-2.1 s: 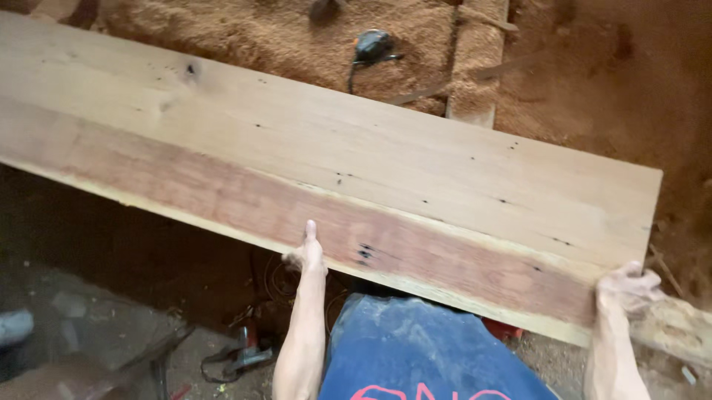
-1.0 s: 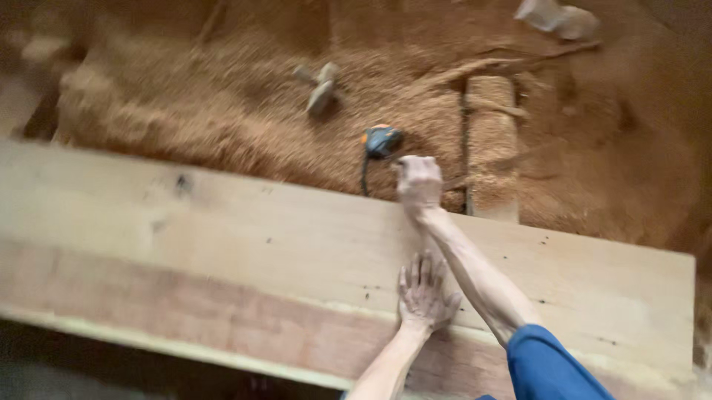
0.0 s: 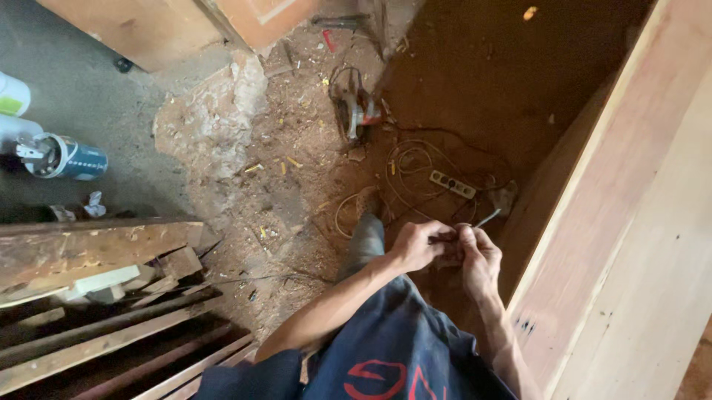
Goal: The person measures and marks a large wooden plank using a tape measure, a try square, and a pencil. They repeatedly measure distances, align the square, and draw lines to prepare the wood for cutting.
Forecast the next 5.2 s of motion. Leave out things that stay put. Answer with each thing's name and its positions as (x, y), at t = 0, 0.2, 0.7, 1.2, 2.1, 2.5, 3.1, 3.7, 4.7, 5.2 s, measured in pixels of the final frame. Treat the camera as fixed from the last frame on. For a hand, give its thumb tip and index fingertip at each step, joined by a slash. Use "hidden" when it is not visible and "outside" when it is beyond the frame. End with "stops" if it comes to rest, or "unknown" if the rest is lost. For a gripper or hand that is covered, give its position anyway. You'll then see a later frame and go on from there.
try square with red handle: (328, 41) (328, 41) (328, 41) (328, 41) (324, 43) (328, 85) (376, 213) (397, 399) outside outside
dark pencil: (481, 222) (444, 175) (365, 35) (322, 37) hidden hidden (335, 170) (347, 355) outside outside
left hand: (451, 246)/(453, 229) (417, 204)/(413, 188) (341, 78)/(338, 75) (314, 54)/(308, 61) (353, 87)/(354, 90) (326, 97)/(322, 87) (367, 220)/(362, 211) (439, 344)/(416, 330) outside outside
right hand: (467, 230)/(457, 229) (432, 178)/(427, 186) (351, 34)/(351, 46) (320, 28)/(318, 32) (326, 53)/(327, 47) (325, 69)/(326, 78) (342, 171)/(336, 180) (361, 360)/(362, 352) outside outside

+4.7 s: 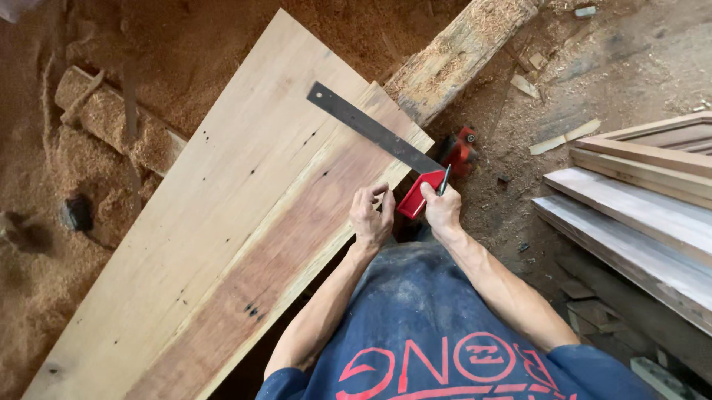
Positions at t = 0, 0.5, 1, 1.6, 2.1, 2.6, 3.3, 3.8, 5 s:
try square with red handle: (387, 141) (385, 132) (389, 131) (327, 91) (294, 54) (298, 52) (303, 52) stops
dark pencil: (444, 182) (436, 178) (439, 178) (422, 122) (364, 116) (477, 76) (423, 69) (413, 74) (306, 19)
left hand: (389, 190)/(385, 184) (403, 213)/(404, 161) (406, 210)/(404, 160) (282, 90)/(278, 80) (255, 32)/(257, 28) (256, 29)/(257, 26) (265, 33)/(264, 26) (263, 33)/(259, 29) (269, 35)/(262, 29)
right hand: (424, 182)/(424, 182) (416, 178)/(413, 178) (417, 175)/(418, 175) (414, 133)/(405, 116) (367, 100)/(359, 87) (451, 82)/(447, 79) (410, 66)/(409, 60) (408, 70)/(405, 67) (297, 18)/(302, 12)

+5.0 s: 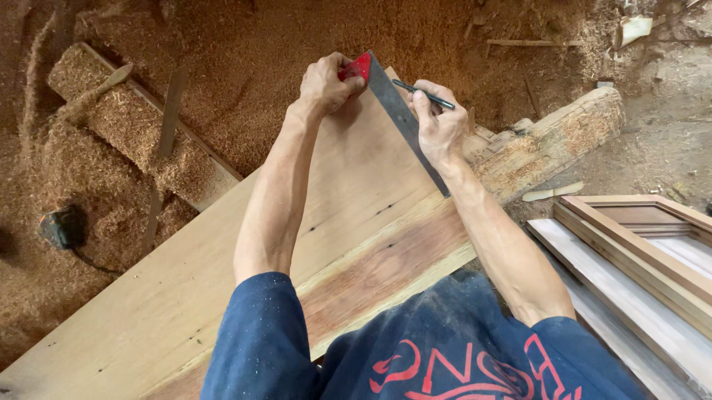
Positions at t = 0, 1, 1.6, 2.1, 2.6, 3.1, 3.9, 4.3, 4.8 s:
try square with red handle: (397, 110) (398, 113) (394, 114) (393, 115) (396, 113) (399, 118) (395, 113) (401, 108) (439, 205)
dark pencil: (424, 96) (438, 128) (485, 199) (487, 200) (451, 136) (405, 64) (489, 195) (541, 209) (499, 252)
left hand: (362, 83)/(350, 67) (360, 82)/(349, 66) (358, 78)/(345, 64) (354, 78)/(345, 63) (357, 79)/(347, 66) (360, 82)/(350, 69) (356, 79)/(346, 63) (354, 73)/(342, 64) (469, 259)/(471, 252)
right hand: (417, 94)/(419, 84) (431, 125)/(431, 119) (477, 197)/(479, 192) (482, 199)/(483, 193) (446, 137)/(448, 142) (396, 62)/(393, 66) (481, 194)/(481, 189) (539, 204)/(529, 203) (474, 255)/(485, 261)

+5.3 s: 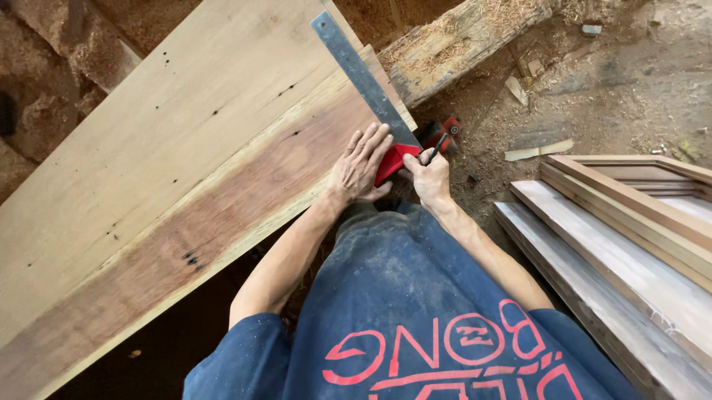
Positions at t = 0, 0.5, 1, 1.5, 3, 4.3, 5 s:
try square with red handle: (373, 94) (370, 90) (372, 92) (373, 94) (374, 92) (372, 94) (229, 127)
dark pencil: (435, 150) (435, 151) (435, 152) (453, 139) (442, 145) (481, 157) (341, 143)
left hand: (388, 186)/(390, 136) (387, 183)/(393, 138) (386, 184)/(393, 139) (386, 184)/(393, 138) (388, 181)/(394, 137) (387, 183)/(388, 142) (261, 180)/(233, 160)
right hand: (407, 155)/(423, 164) (407, 155)/(421, 163) (407, 157)/(421, 165) (457, 126)/(443, 128) (433, 140)/(432, 135) (472, 153)/(469, 148) (325, 149)/(331, 149)

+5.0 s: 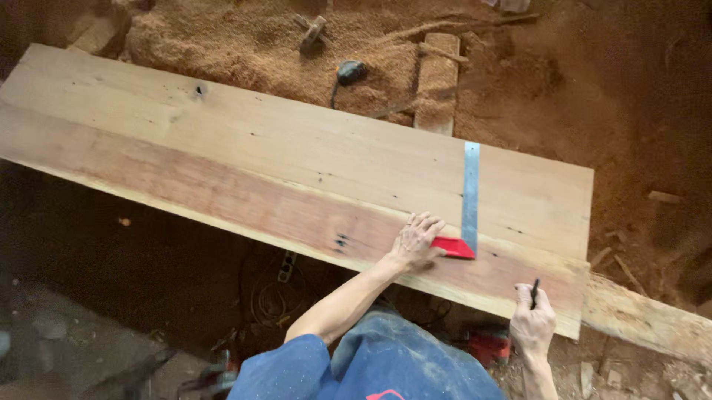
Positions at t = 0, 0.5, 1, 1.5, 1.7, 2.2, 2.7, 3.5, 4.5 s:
try square with red handle: (471, 211) (464, 202) (442, 174) (413, 80) (416, 81) (416, 81) (416, 81) hidden hidden
dark pencil: (534, 294) (469, 170) (453, 145) (441, 73) hidden hidden hidden (519, 320) (608, 349)
black and orange tape measure: (352, 73) (352, 73) (352, 73) (352, 73) (348, 69) (361, 78) (375, 214) (377, 273) (393, 290)
left hand: (435, 250)/(437, 223) (364, 163)/(357, 144) (365, 164)/(357, 145) (364, 165)/(355, 146) (364, 166)/(355, 145) (363, 165)/(354, 147) (376, 206)/(388, 209) (396, 271)/(391, 266) (419, 276)/(407, 272)
right hand: (520, 286)/(517, 289) (449, 167)/(478, 174) (440, 148)/(447, 158) (417, 72)/(429, 75) (343, 77)/(369, 65) (350, 91)/(374, 70) (358, 224)/(391, 205) (503, 301)/(506, 304) (584, 336)/(575, 341)

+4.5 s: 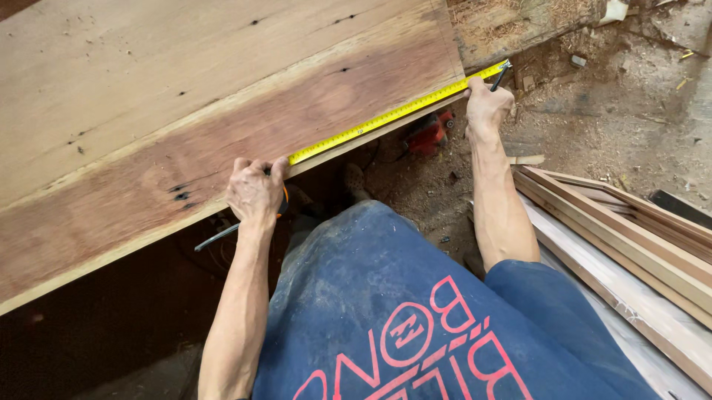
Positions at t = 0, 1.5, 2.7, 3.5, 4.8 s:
dark pencil: (500, 78) (497, 80) (498, 95) (498, 95) (501, 87)
black and orange tape measure: (275, 194) (279, 199) (199, 233) (174, 244) (173, 243)
left hand: (283, 162)/(272, 166) (287, 162)/(272, 170) (199, 200)/(191, 203) (173, 212)/(164, 215) (174, 213)/(152, 219)
right hand: (474, 82)/(469, 93) (469, 82)/(468, 91) (478, 80)/(483, 89) (482, 80)/(487, 89) (474, 83)/(476, 88)

